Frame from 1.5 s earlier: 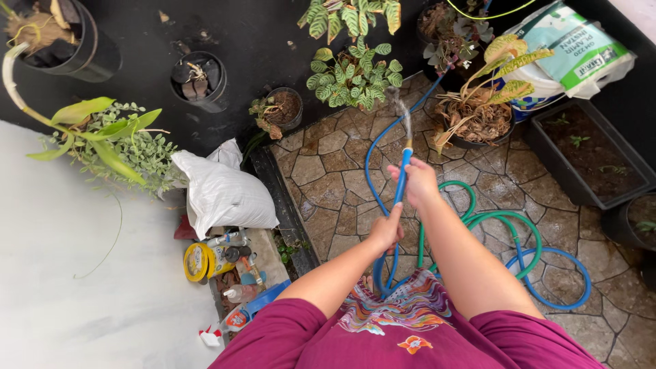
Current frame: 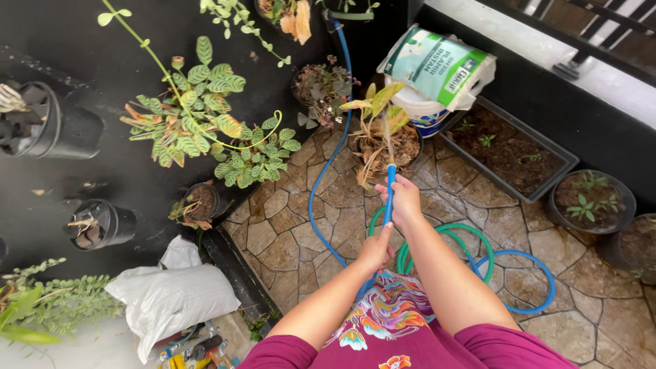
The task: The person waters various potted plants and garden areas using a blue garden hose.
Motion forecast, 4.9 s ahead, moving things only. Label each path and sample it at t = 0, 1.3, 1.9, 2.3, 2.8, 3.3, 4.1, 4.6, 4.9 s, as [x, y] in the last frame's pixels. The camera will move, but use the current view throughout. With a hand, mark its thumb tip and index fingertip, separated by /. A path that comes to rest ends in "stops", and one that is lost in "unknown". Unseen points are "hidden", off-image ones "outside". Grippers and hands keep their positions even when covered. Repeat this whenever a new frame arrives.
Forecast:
blue garden hose: [388, 205] [400, 194] [422, 252] [404, 282] [364, 331] [358, 336] [393, 338] [388, 364] outside
left hand: [389, 224]/[391, 255] [401, 210]/[404, 241] [417, 276]/[408, 305] [393, 305]/[394, 330] [352, 364]/outside [350, 368]/outside outside outside outside
right hand: [392, 184]/[387, 177] [401, 169]/[396, 162] [430, 235]/[426, 228] [412, 258]/[408, 253] [370, 305]/[366, 298] [359, 306]/[358, 294] [388, 308]/[382, 300] [381, 331]/[372, 326] [361, 338]/[355, 326]

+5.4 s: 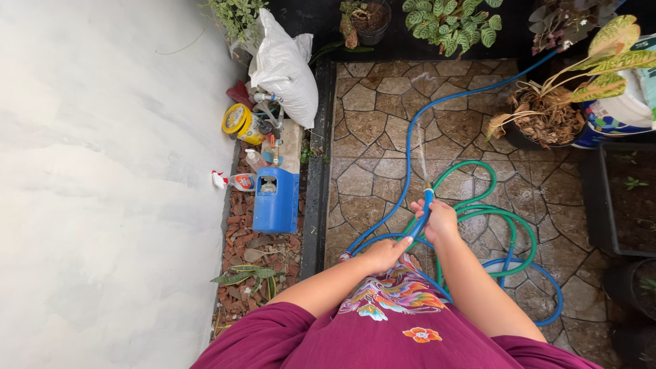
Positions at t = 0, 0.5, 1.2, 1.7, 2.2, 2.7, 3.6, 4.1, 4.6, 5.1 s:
blue garden hose: [421, 223] [393, 238] [377, 228] [423, 231] [426, 266] [405, 292] [377, 356] outside outside outside
left hand: [409, 239]/[399, 263] [385, 256]/[379, 283] [367, 248]/[366, 272] [416, 255]/[410, 278] [427, 293]/[421, 318] [411, 316]/[407, 344] outside outside outside outside
right hand: [431, 204]/[427, 198] [401, 217]/[395, 213] [383, 206]/[380, 198] [432, 204]/[428, 194] [425, 244]/[415, 241] [397, 270]/[388, 273] [386, 329]/[381, 323] [405, 341]/[398, 327] [407, 356]/[401, 346] outside/[437, 364]

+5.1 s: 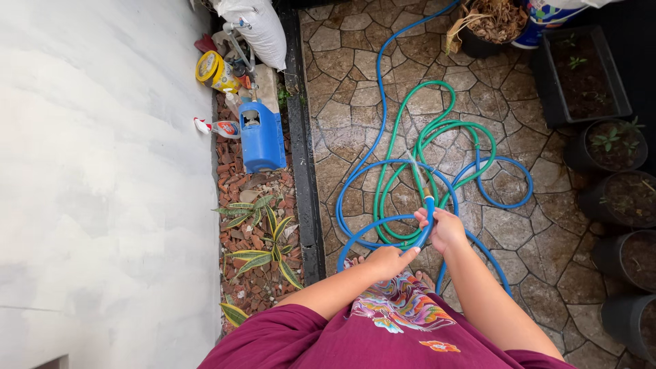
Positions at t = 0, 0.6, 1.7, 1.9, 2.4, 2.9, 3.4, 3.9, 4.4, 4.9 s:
blue garden hose: [424, 232] [475, 240] [505, 268] [502, 267] [549, 256] outside outside [646, 240] [648, 250] outside
left hand: [418, 250]/[398, 269] [480, 262]/[458, 283] [504, 290]/[473, 306] [504, 288]/[475, 307] [556, 279]/[520, 296] outside/[643, 328] outside outside/[633, 294] outside/[626, 293] outside/[644, 283]
right hand: [435, 212]/[428, 207] [479, 217]/[468, 213] [518, 246]/[508, 237] [514, 240]/[503, 231] [552, 233]/[538, 228] [647, 246]/[627, 241] [653, 245]/[632, 238] [644, 211]/[623, 203] [645, 229]/[627, 223] outside

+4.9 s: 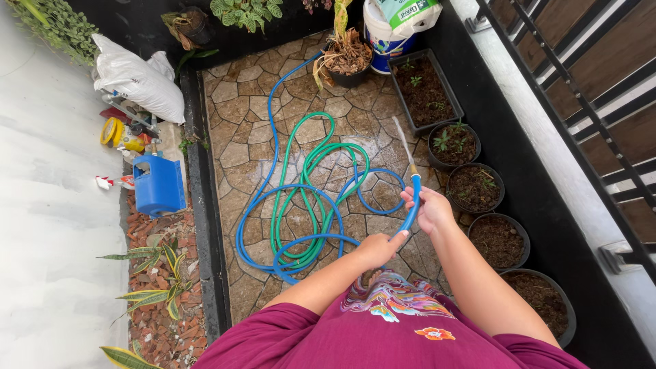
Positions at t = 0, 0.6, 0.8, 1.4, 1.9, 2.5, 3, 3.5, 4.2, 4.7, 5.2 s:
blue garden hose: [410, 217] [443, 271] [460, 300] outside outside outside outside outside outside outside outside
left hand: [405, 234]/[391, 258] [441, 298]/[417, 317] [460, 334]/[435, 350] outside outside outside outside outside unknown
right hand: [422, 193]/[415, 186] [454, 248]/[446, 243] [468, 273]/[459, 266] [481, 341]/[473, 332] outside outside outside outside outside outside outside

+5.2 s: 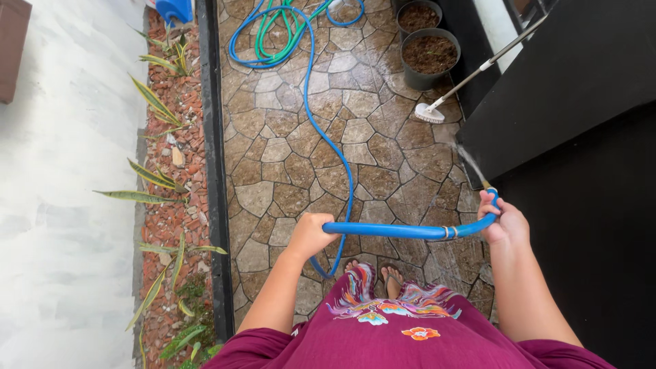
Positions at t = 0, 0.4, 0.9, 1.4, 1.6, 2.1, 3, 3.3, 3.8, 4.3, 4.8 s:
blue garden hose: [390, 231] [395, 232] [380, 226] [322, 215] [296, 209] [275, 211] [265, 159] [267, 162] [257, 165] [238, 165] [228, 181]
left hand: [340, 234]/[330, 232] [345, 237]/[336, 235] [329, 238]/[320, 238] [264, 226]/[254, 225] [236, 217]/[227, 215] [213, 207]/[206, 204] [211, 158]/[203, 154] [212, 160]/[205, 157] [207, 166]/[200, 163] [194, 175]/[183, 175] [180, 188]/[175, 195]
right hand: [499, 198]/[490, 192] [501, 190]/[490, 184] [473, 168]/[460, 163] [403, 163]/[394, 160] [379, 164]/[372, 162] [359, 176]/[352, 174] [339, 119]/[333, 120] [330, 126]/[325, 128] [311, 125]/[305, 129] [290, 110]/[285, 112] [275, 128]/[272, 132]

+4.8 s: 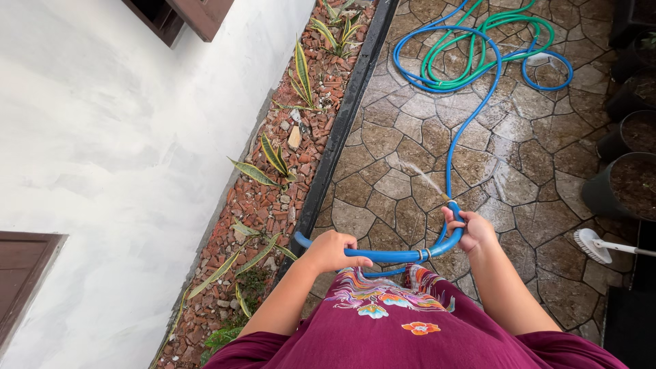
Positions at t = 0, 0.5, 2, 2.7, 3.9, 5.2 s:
blue garden hose: [395, 256] [382, 262] [383, 256] [376, 278] outside outside
left hand: [368, 268]/[346, 257] [352, 273]/[332, 262] [353, 267]/[336, 257] [336, 294]/[323, 281] outside outside
right hand: [461, 212]/[449, 209] [442, 217]/[431, 216] [465, 210]/[454, 206] [441, 218]/[432, 208] [443, 361]/[429, 352] outside

